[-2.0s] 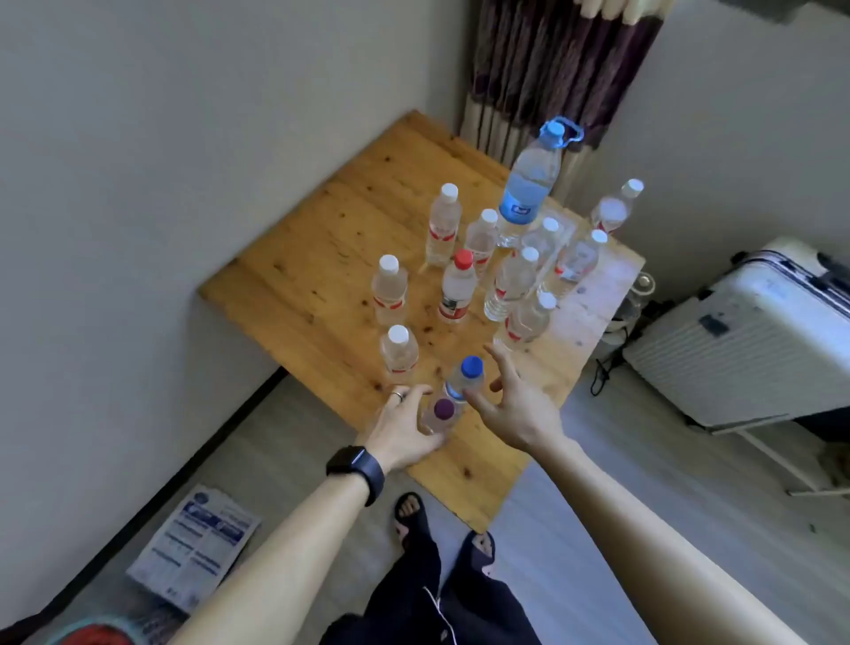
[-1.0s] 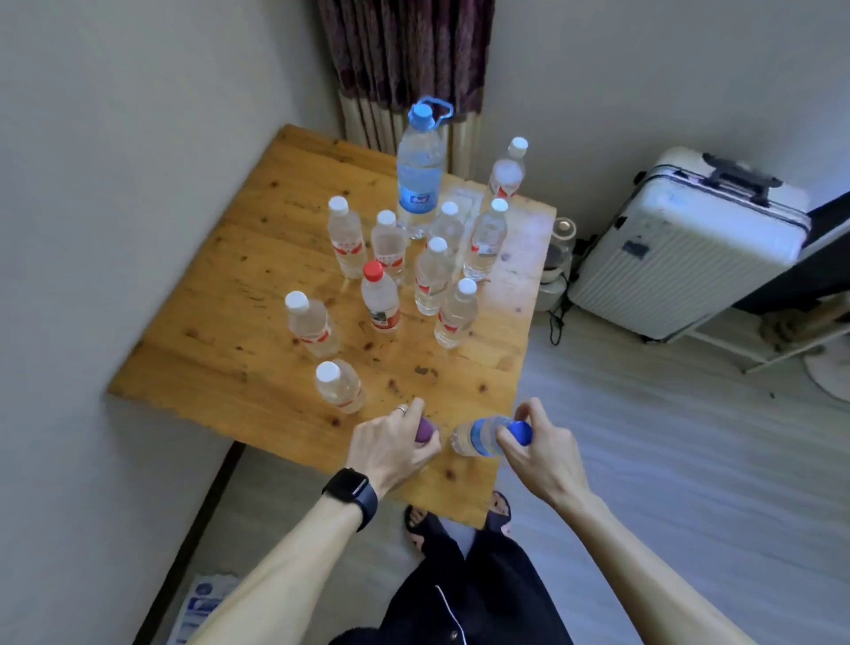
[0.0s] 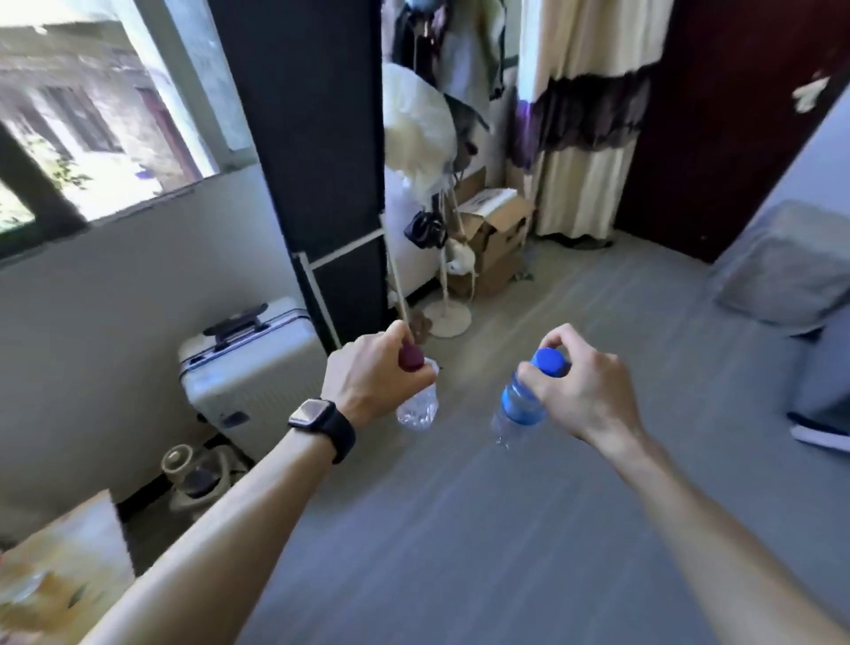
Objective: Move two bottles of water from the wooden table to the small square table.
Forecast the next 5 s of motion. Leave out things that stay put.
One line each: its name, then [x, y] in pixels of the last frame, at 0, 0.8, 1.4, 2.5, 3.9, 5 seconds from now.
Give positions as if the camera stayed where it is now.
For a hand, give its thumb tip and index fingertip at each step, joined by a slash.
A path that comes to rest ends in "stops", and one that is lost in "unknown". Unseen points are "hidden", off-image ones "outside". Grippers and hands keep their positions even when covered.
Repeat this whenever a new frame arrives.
purple-capped water bottle: [417, 391] [682, 233] [803, 164] outside outside outside
small blue-capped water bottle: [523, 402] [771, 265] outside outside outside outside
left hand: [429, 364]/[403, 357] [702, 218]/[685, 210] [814, 150]/[799, 146] outside outside outside
right hand: [524, 367]/[551, 362] [795, 241]/[820, 243] outside outside outside outside

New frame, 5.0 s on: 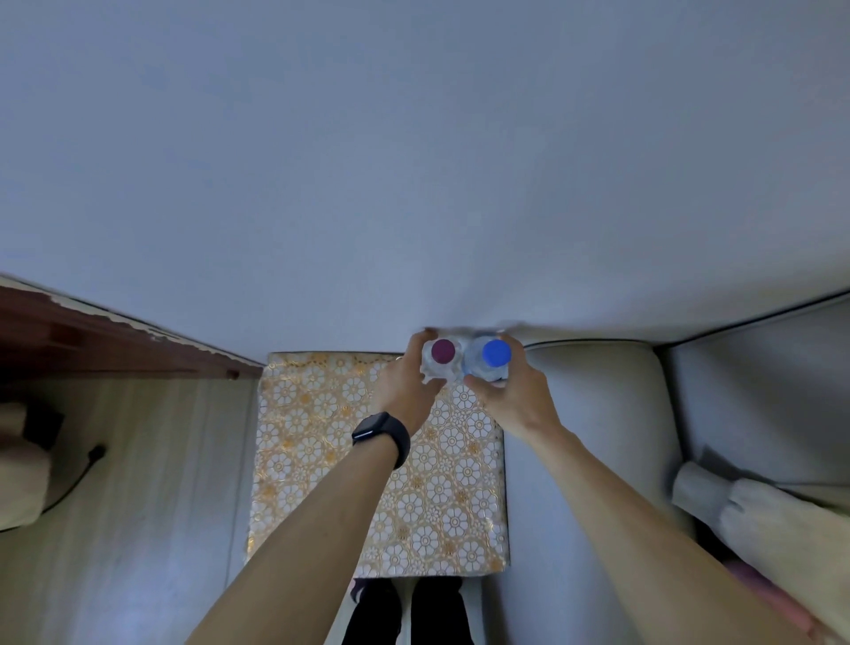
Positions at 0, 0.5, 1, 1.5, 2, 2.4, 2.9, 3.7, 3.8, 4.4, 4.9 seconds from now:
left hand: [444, 373]/[432, 338] [440, 369]/[422, 352] [429, 400]/[410, 375] [170, 612]/[184, 514] unknown
right hand: [463, 377]/[492, 337] [462, 370]/[490, 341] [476, 422]/[500, 376] outside/[300, 608] unknown

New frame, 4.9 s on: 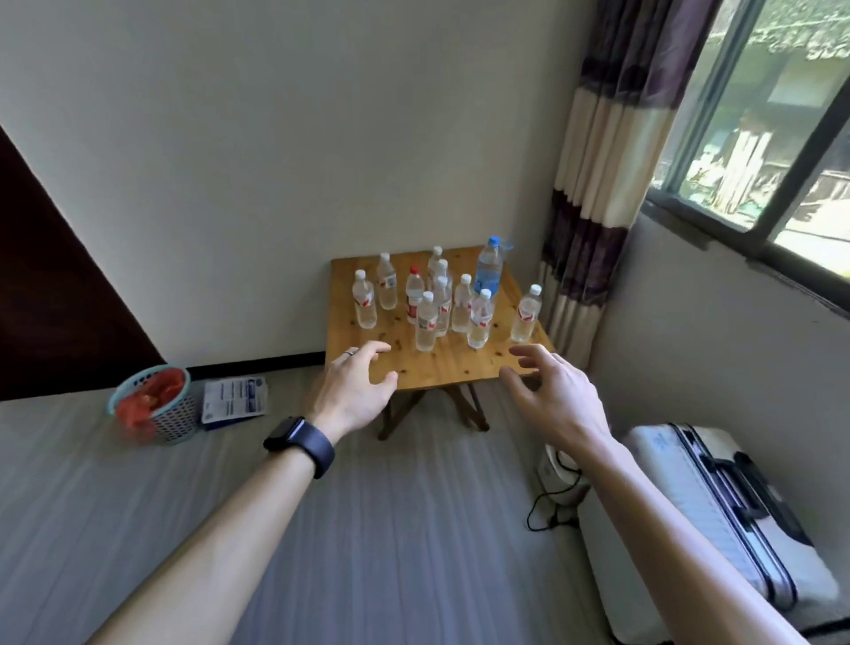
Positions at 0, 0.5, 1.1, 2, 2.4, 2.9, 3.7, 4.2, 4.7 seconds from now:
white-capped water bottle with red label: [425, 323] [425, 323] [425, 323] [416, 320] [362, 337] [292, 527] outside hidden hidden
white-capped water bottle with red label: [479, 321] [479, 321] [479, 321] [471, 321] [404, 318] [305, 424] outside hidden hidden
left hand: [394, 371]/[390, 348] [414, 294]/[410, 283] [434, 276]/[420, 269] [417, 294]/[404, 290] [370, 309]/[352, 311] [290, 483]/[283, 506] outside unknown
right hand: [502, 366]/[508, 348] [484, 299]/[496, 292] [481, 264]/[498, 261] [465, 290]/[476, 288] [403, 289]/[411, 283] [299, 392]/[296, 380] outside unknown

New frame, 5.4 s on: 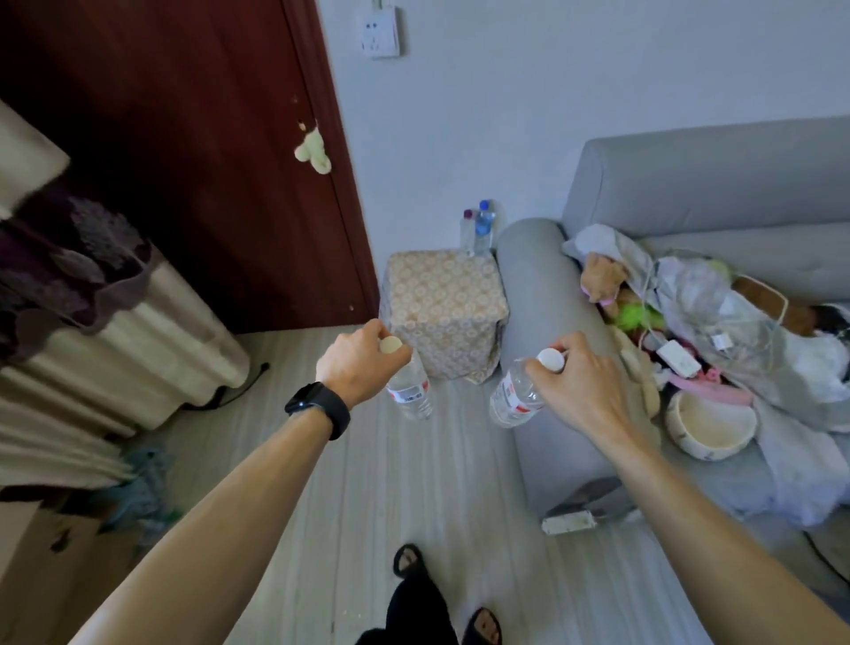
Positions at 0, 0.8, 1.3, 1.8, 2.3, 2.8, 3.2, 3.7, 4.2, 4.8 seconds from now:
white-capped water bottle with red label: [406, 382] [444, 210] [452, 201] [466, 217] [475, 215] [473, 221] [472, 222] [471, 222] [471, 221] hidden
white-capped water bottle with red label: [521, 391] [501, 201] [498, 189] [492, 212] [489, 202] [487, 213] [488, 211] [486, 211] [485, 201] [485, 201]
left hand: [408, 344]/[389, 346] [450, 203]/[439, 205] [455, 202]/[446, 204] [471, 219]/[463, 221] [481, 219]/[471, 218] [476, 231]/[468, 221] [475, 230]/[465, 224] [474, 229]/[464, 223] [464, 225]/[458, 217] [404, 174]/[399, 174]
right hand: [528, 359]/[555, 356] [507, 200]/[522, 204] [501, 201]/[513, 203] [496, 223]/[506, 222] [485, 215]/[496, 215] [486, 232]/[487, 220] [484, 228]/[487, 218] [483, 228]/[486, 219] [491, 219]/[492, 209] [429, 155]/[426, 161]

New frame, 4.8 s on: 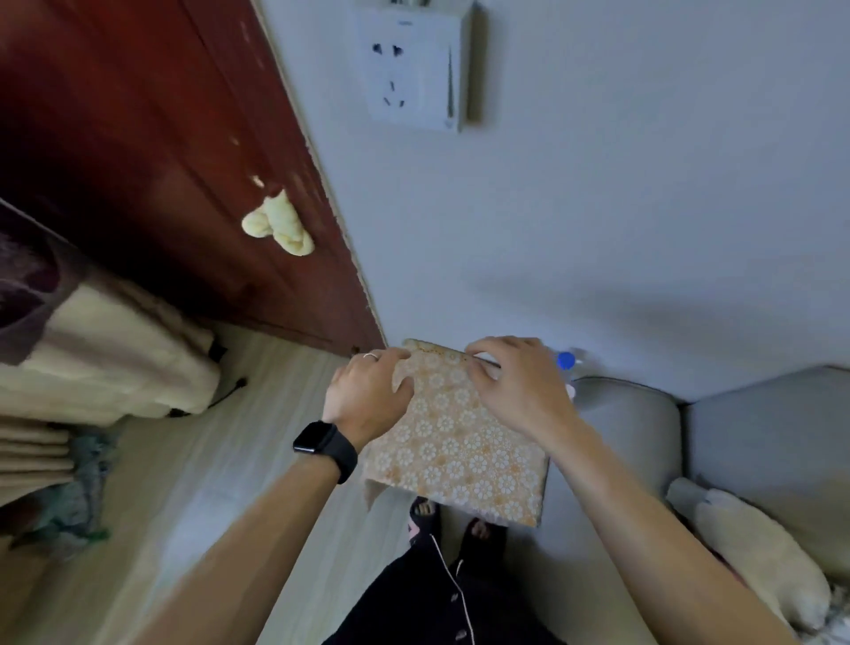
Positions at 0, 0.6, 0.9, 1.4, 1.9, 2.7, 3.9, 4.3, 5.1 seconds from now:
left hand: [411, 373]/[408, 351] outside unknown
right hand: [471, 359]/[467, 353] outside outside unknown

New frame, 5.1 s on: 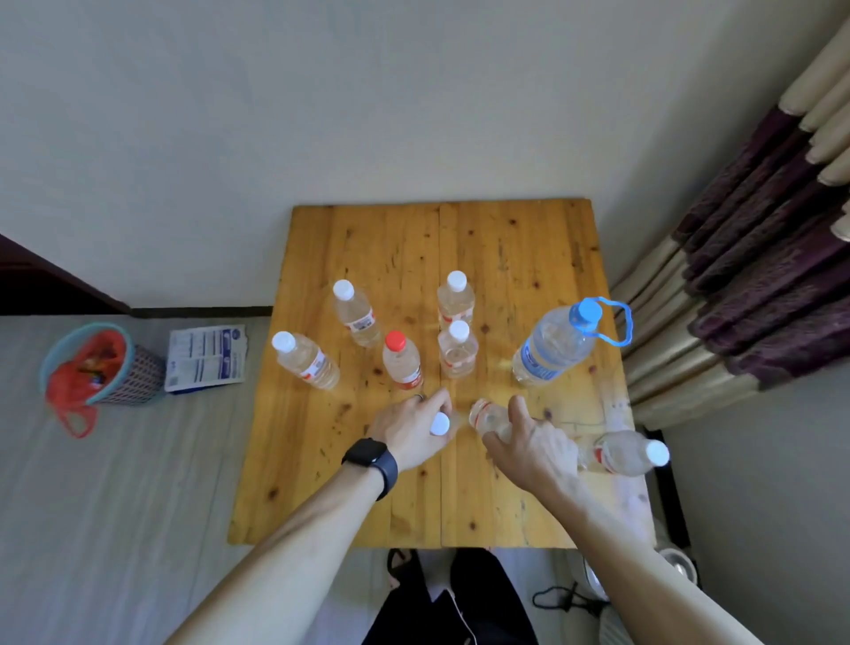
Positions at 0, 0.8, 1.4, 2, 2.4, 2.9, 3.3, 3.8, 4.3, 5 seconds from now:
white-capped water bottle with red label: [441, 424] outside outside hidden hidden hidden hidden hidden hidden hidden
white-capped water bottle with red label: [490, 419] outside hidden hidden hidden hidden hidden hidden hidden hidden
left hand: [457, 425]/[441, 414] outside unknown
right hand: [495, 426]/[518, 420] outside unknown

